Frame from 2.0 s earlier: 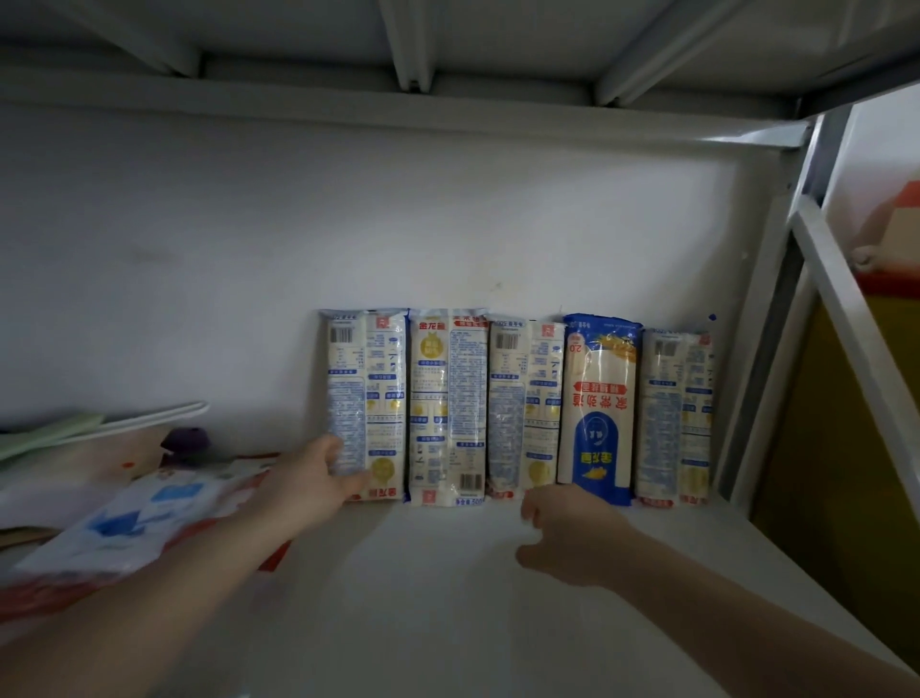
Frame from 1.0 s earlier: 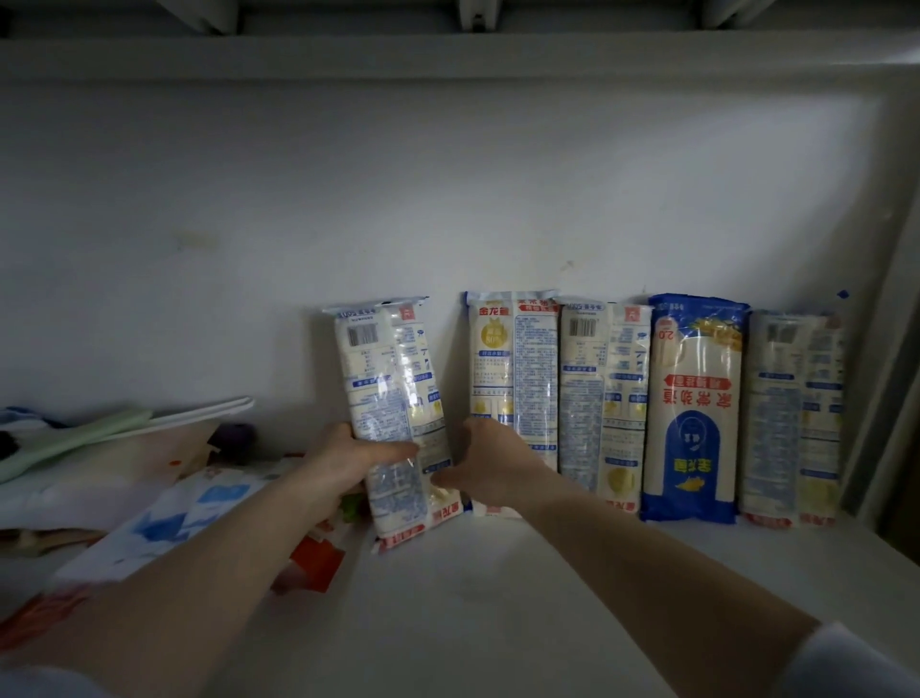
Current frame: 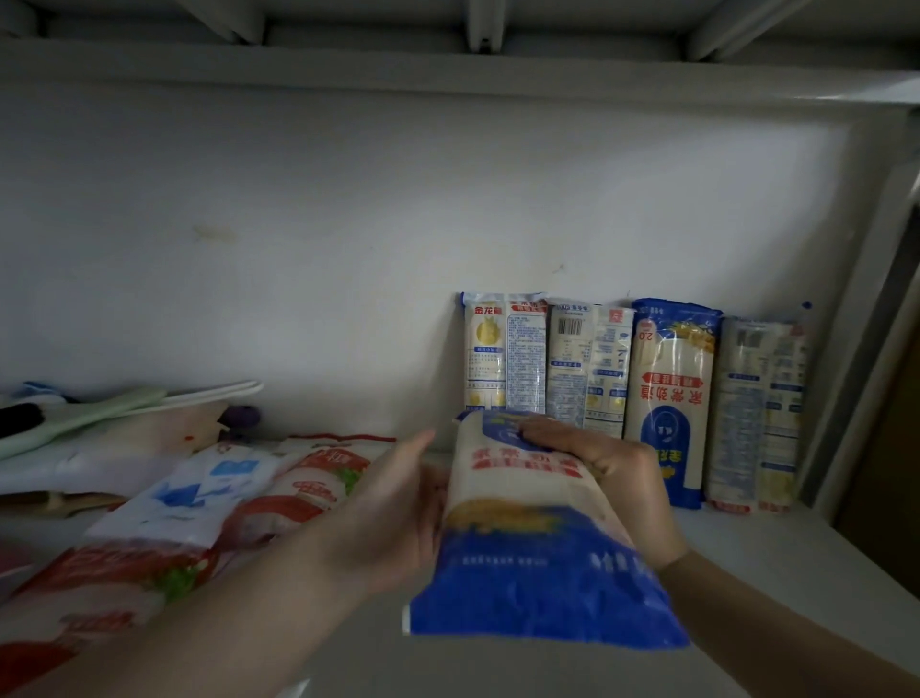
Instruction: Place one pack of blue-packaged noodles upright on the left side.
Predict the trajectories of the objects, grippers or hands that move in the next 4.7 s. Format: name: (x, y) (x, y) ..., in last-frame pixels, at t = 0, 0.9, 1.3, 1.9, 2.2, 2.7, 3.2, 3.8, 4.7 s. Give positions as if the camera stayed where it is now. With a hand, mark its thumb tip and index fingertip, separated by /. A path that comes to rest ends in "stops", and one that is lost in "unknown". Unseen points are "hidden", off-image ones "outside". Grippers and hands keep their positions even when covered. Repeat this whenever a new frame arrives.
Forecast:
blue and white noodle pack: (525, 489) (517, 470) (516, 463) (515, 473) (518, 474) (534, 476) (482, 427) (461, 385) (429, 386)
left hand: (469, 440)/(513, 498) (524, 487)/(506, 434) (518, 524)/(506, 487) (517, 371)/(514, 352) (505, 333)/(515, 326) (525, 320)/(526, 315) (447, 275)/(445, 272) (486, 359)/(488, 350) (399, 483)/(404, 440)
right hand: (516, 479)/(509, 430) (504, 558)/(491, 509) (502, 542)/(493, 499) (525, 415)/(511, 397) (561, 321)/(537, 326) (575, 312)/(559, 340) (531, 608)/(499, 561) (468, 561)/(443, 522) (444, 497)/(433, 463)

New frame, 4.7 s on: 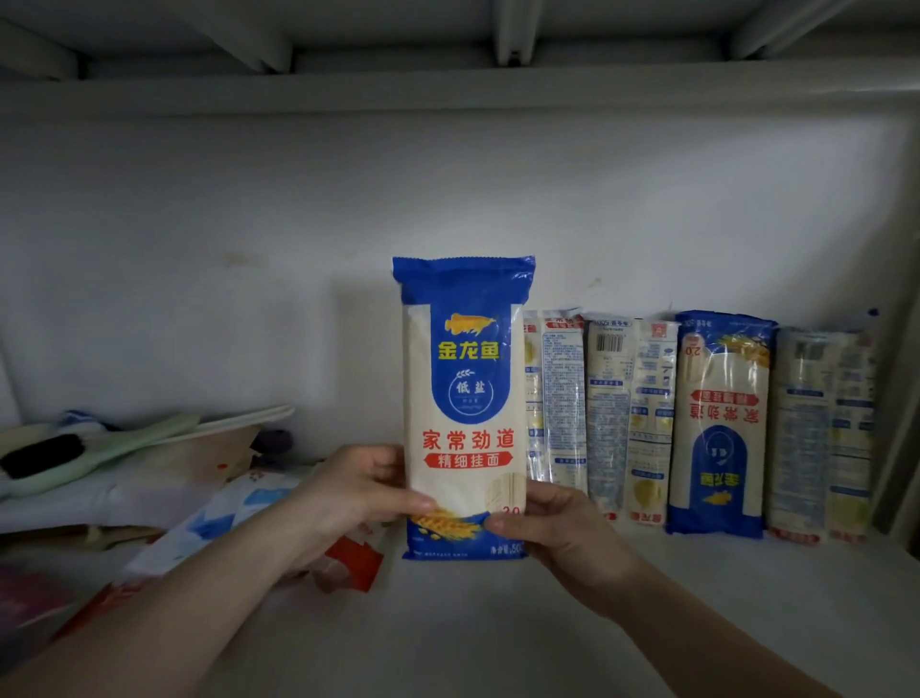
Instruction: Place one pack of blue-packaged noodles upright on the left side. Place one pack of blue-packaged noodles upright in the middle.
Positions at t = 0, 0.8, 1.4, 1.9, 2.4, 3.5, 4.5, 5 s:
blue and white noodle pack: (555, 414) (555, 414) (555, 414) (555, 414) (555, 414) (557, 425) (646, 463) (629, 469)
left hand: (438, 517)/(441, 469) (423, 479)/(426, 454) (431, 478)/(433, 459) (416, 461)/(427, 454) (391, 433)/(401, 428) (533, 463)/(534, 445) (620, 526)/(635, 492) (587, 520)/(583, 484)
right hand: (487, 532)/(473, 494) (474, 497)/(472, 479) (484, 502)/(474, 479) (483, 455)/(476, 462) (487, 465)/(481, 469) (575, 473)/(565, 457) (578, 453)/(584, 449) (592, 471)/(589, 438)

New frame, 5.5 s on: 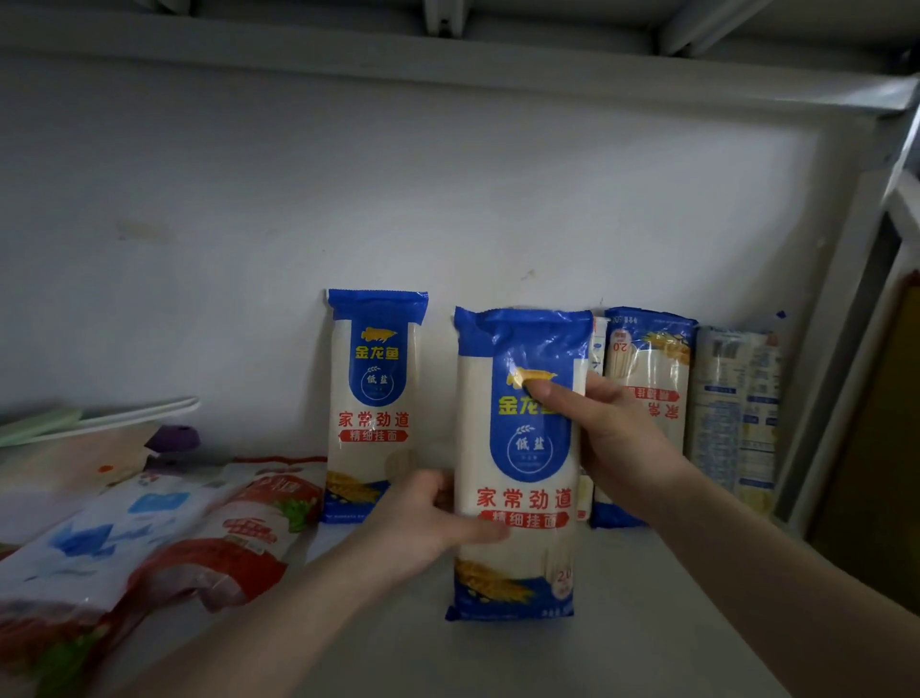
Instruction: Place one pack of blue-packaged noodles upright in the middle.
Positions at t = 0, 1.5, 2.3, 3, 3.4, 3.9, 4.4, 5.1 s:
blue and white noodle pack: (520, 471) (539, 448) (505, 407) (469, 403) (470, 408) stops
left hand: (520, 526)/(506, 481) (517, 631)/(526, 578) (474, 539)/(472, 502) (430, 493)/(440, 484) (421, 501)/(431, 513) (428, 494)/(431, 503) (430, 499)/(430, 514) (418, 522)/(416, 523)
right hand: (532, 394)/(518, 378) (599, 295)/(543, 338) (493, 532)/(480, 486) (474, 481)/(474, 461) (470, 481)/(477, 458) (489, 481)/(484, 475) (486, 479)/(478, 469) (482, 489)/(476, 477)

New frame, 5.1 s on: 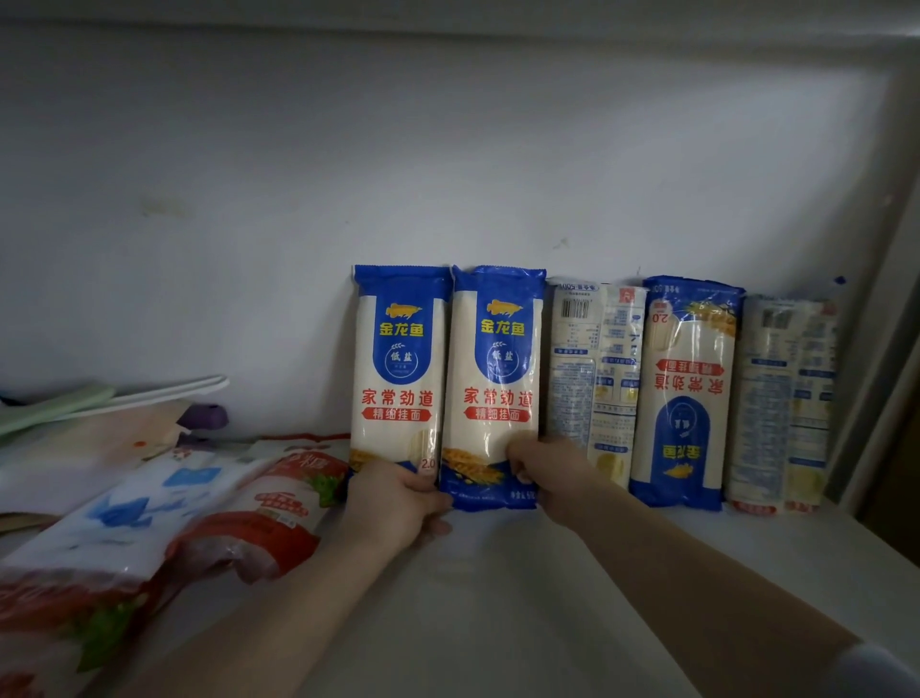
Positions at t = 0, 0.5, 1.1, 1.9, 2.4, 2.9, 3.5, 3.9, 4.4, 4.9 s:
left hand: (448, 499)/(446, 500) (487, 483)/(496, 454) (397, 378)/(391, 367) (407, 347)/(403, 339) (388, 478)/(396, 443) (373, 458)/(380, 437) (393, 360)/(391, 354) (400, 430)/(393, 417) (429, 366)/(410, 314) (480, 349)/(481, 282)
right hand: (512, 467)/(506, 454) (510, 464)/(512, 458) (477, 390)/(500, 385) (472, 360)/(494, 356) (475, 483)/(501, 449) (477, 471)/(494, 444) (475, 409)/(491, 408) (461, 459)/(485, 439) (487, 467)/(515, 431) (502, 367)/(510, 290)

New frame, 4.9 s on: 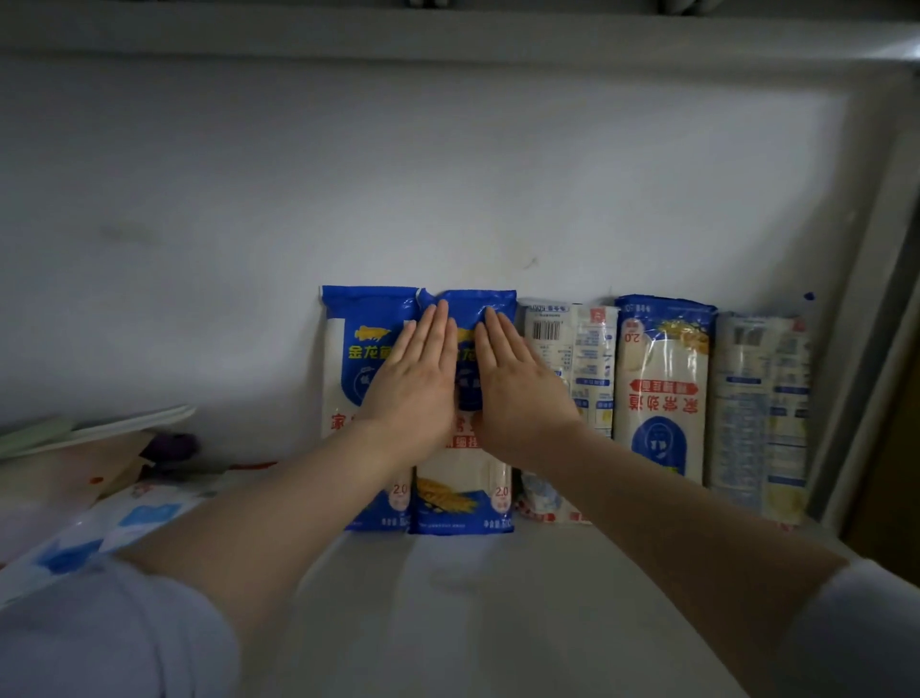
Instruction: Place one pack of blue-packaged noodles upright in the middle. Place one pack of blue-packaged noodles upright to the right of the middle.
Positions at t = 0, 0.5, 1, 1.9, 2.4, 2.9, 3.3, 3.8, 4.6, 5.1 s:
blue and white noodle pack: (575, 396) (575, 396) (575, 396) (575, 396) (575, 396) (575, 415) (602, 427) (695, 559) (667, 473) (638, 481)
left hand: (450, 373)/(450, 305) (449, 326)/(440, 285) (419, 295)/(408, 296) (451, 364)/(448, 305) (569, 460)/(532, 435) (574, 443)/(547, 424) (589, 476)/(579, 460) (606, 556)/(616, 518) (652, 512)/(635, 480) (620, 546)/(609, 487)
right hand: (473, 391)/(480, 313) (473, 380)/(482, 316) (488, 336)/(497, 320) (463, 374)/(484, 314) (604, 460)/(612, 469) (587, 464)/(584, 461) (612, 488)/(582, 474) (723, 515)/(667, 511) (641, 561)/(619, 482) (632, 570)/(605, 498)

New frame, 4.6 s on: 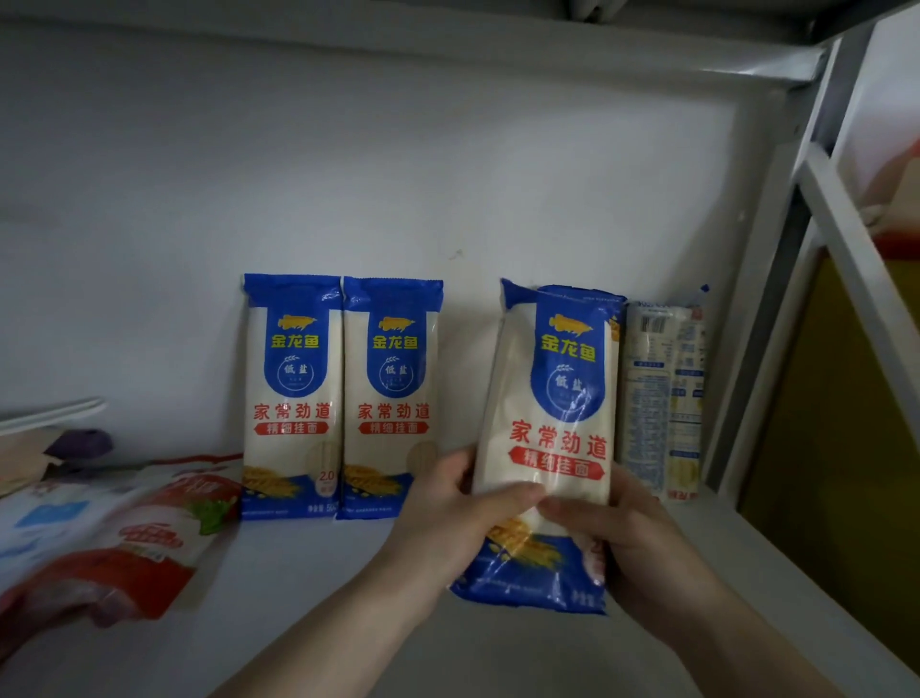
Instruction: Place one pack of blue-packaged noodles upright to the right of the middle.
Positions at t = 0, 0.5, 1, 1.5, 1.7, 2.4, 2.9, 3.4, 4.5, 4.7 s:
blue and white noodle pack: (552, 446) (532, 453) (506, 465) (506, 490) (513, 497) (513, 509) (531, 531) (539, 537) (524, 409) (553, 367)
left hand: (546, 483)/(532, 456) (522, 517)/(515, 463) (514, 464)/(503, 430) (500, 386)/(506, 354) (510, 379)/(518, 349) (477, 286)/(480, 332) (455, 294)/(494, 324) (492, 344)/(497, 331) (522, 512)/(499, 451) (498, 568)/(502, 501)
right hand: (532, 528)/(522, 458) (527, 537)/(511, 474) (506, 514)/(496, 465) (550, 424)/(517, 401) (581, 371)/(549, 365) (596, 293)/(561, 371) (616, 301)/(586, 366) (626, 338)/(623, 352) (500, 611)/(472, 530) (516, 568)/(486, 485)

